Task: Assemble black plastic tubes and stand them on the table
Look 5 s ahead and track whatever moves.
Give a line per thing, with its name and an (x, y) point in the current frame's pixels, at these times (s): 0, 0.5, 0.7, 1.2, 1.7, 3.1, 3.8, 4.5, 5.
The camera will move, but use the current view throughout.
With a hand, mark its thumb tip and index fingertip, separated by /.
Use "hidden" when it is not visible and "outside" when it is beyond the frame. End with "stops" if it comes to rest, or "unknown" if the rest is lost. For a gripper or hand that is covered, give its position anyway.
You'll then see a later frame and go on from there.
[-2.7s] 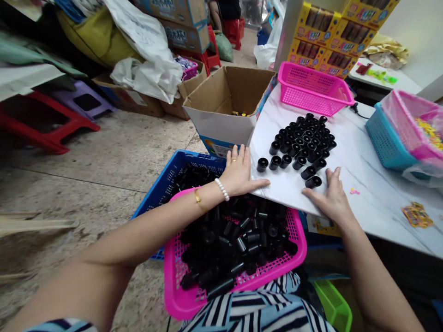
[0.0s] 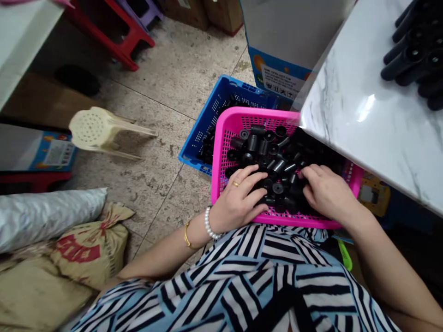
black plastic tube: hidden (261, 177) (257, 176) (268, 189) (275, 198) (275, 194) (257, 187) (265, 199) (266, 205)
black plastic tube: hidden hidden (287, 169) (304, 193) (292, 206) (301, 193) hidden hidden hidden
left hand: (266, 207)/(268, 194) (268, 184)/(272, 166) (264, 185)/(265, 171) (277, 198)/(276, 179) (288, 220)/(293, 184) (290, 209)/(294, 185) (276, 187)/(273, 186) (287, 206)/(284, 182) (283, 208)/(290, 194)
right hand: (308, 183)/(300, 180) (294, 165)/(283, 154) (291, 176)/(287, 162) (284, 194)/(285, 184) (293, 210)/(295, 199) (296, 201)/(298, 182) (289, 178)/(281, 167) (304, 198)/(303, 185) (290, 208)/(287, 181)

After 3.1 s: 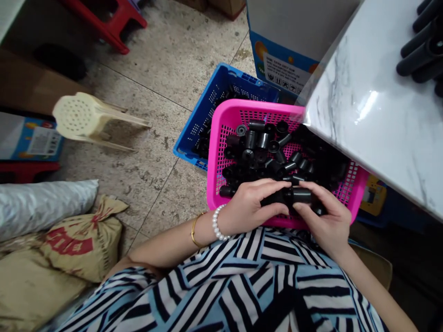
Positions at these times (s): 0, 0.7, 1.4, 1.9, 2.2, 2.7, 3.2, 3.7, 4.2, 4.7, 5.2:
black plastic tube: (275, 196) (256, 188) (264, 201) (264, 208) (244, 200) (232, 207) (244, 206) (254, 209) (254, 204) (244, 190) (242, 195)
black plastic tube: hidden hidden (280, 195) (280, 203) (267, 196) (260, 202) (264, 201) (269, 204) (270, 201) (258, 183) (256, 190)
left hand: (290, 213)/(295, 187) (277, 189)/(274, 187) (287, 209)/(285, 184) (283, 212)/(291, 196) (270, 207)/(276, 186) (256, 210)/(257, 199) (261, 209)/(270, 194) (264, 211)/(281, 201) (278, 213)/(278, 199) (269, 195)/(268, 179) (268, 197)/(271, 190)
right hand: (296, 203)/(299, 184) (290, 179)/(282, 167) (306, 201)/(304, 187) (291, 211)/(288, 182) (302, 211)/(301, 194) (269, 219)/(265, 205) (289, 210)/(287, 193) (287, 213)/(282, 196) (293, 188)/(283, 173) (297, 165)/(295, 159) (301, 204)/(306, 201)

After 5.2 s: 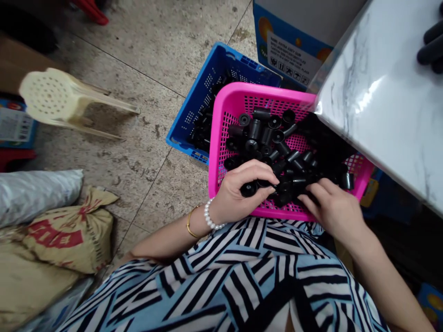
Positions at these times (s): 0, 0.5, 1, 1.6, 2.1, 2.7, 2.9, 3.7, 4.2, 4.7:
black plastic tube: (248, 188) (266, 194) (234, 176) (263, 184) (266, 191) (266, 188) (277, 179) (389, 97) (432, 66) hidden
black plastic tube: (264, 183) hidden hidden hidden hidden hidden hidden (431, 86) hidden hidden
black plastic tube: hidden (286, 196) (286, 187) (286, 175) (287, 189) (308, 189) (317, 190) outside (438, 121) (383, 182)
left hand: (275, 190)/(279, 183) (290, 208)/(296, 185) (254, 167)/(259, 160) (284, 192)/(282, 172) (283, 197)/(280, 181) (282, 198)/(280, 181) (301, 195)/(299, 176) (397, 104)/(407, 68) (439, 71)/(374, 91) (340, 138)/(335, 133)
right hand: (305, 197)/(310, 195) (290, 208)/(290, 204) (288, 177)/(285, 164) (290, 179)/(295, 162) (272, 198)/(276, 178) (288, 165)/(277, 161) (295, 189)/(294, 159) (421, 121)/outside (401, 110)/(413, 114) (359, 173)/(360, 167)

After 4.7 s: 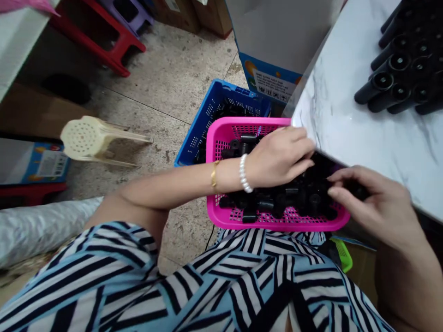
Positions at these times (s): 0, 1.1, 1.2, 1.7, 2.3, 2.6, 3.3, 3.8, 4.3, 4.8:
black plastic tube: (357, 190) (278, 208) (270, 213) hidden hidden hidden hidden hidden hidden hidden
black plastic tube: hidden hidden hidden hidden (298, 178) (299, 180) (303, 187) (279, 189) (275, 195) (282, 200)
left hand: (312, 155)/(309, 150) (276, 215)/(279, 212) (271, 218)/(278, 214) (268, 181)/(271, 176) (277, 179)/(283, 174) (275, 183)/(278, 180) (285, 201)/(292, 172) (292, 203)/(283, 186) (288, 201)/(286, 195) (298, 214)/(291, 186)
right hand: (335, 184)/(338, 178) (285, 217)/(285, 197) (277, 235)/(271, 207) (279, 183)/(279, 181) (300, 183)/(308, 181) (300, 185)/(309, 168) (305, 187)/(304, 176) (284, 208)/(284, 184) (288, 196)/(297, 186) (303, 190)/(305, 183)

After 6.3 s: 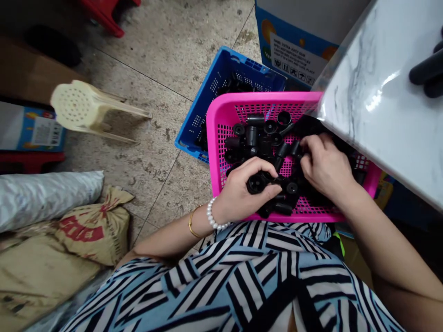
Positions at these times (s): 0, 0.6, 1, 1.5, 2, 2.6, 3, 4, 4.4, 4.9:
black plastic tube: (255, 184) (267, 191) (263, 190) (264, 192) (274, 183) (426, 9) (421, 14) (412, 23) outside outside
black plastic tube: (265, 178) (286, 187) (282, 185) (282, 188) (294, 181) (435, 34) stops
black plastic tube: hidden hidden (309, 194) (311, 186) (337, 198) outside outside stops
left hand: (281, 188)/(278, 178) (290, 195)/(296, 174) (288, 199)/(292, 179) (292, 200)/(291, 181) (298, 185)/(325, 167) (441, 31)/outside outside/(423, 3) (382, 36)/(404, 27) (426, 6)/outside (281, 166)/(285, 164)
right hand: (301, 157)/(298, 146) (291, 193)/(285, 158) (307, 191)/(303, 161) (308, 194)/(311, 169) (339, 200)/(351, 177) outside outside outside outside (303, 163)/(302, 147)

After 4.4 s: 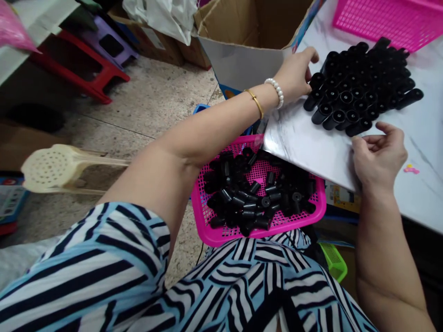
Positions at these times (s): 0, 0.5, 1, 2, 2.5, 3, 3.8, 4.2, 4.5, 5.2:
left hand: (305, 87)/(314, 64) (251, 188)/(254, 186) (261, 185)/(263, 170) (257, 215)/(251, 203) (248, 208)/(237, 193) (253, 208)/(252, 189) (247, 216)/(239, 199) (256, 226)/(257, 196) (248, 219)/(246, 201) (248, 210)/(246, 193)
right hand: (358, 137)/(377, 121) (268, 182)/(266, 170) (267, 176)/(273, 172) (268, 203)/(262, 179) (282, 193)/(273, 185) (272, 190)/(267, 175) (275, 188)/(276, 181) (249, 196)/(248, 205) (254, 187)/(261, 194) (258, 194)/(257, 182)

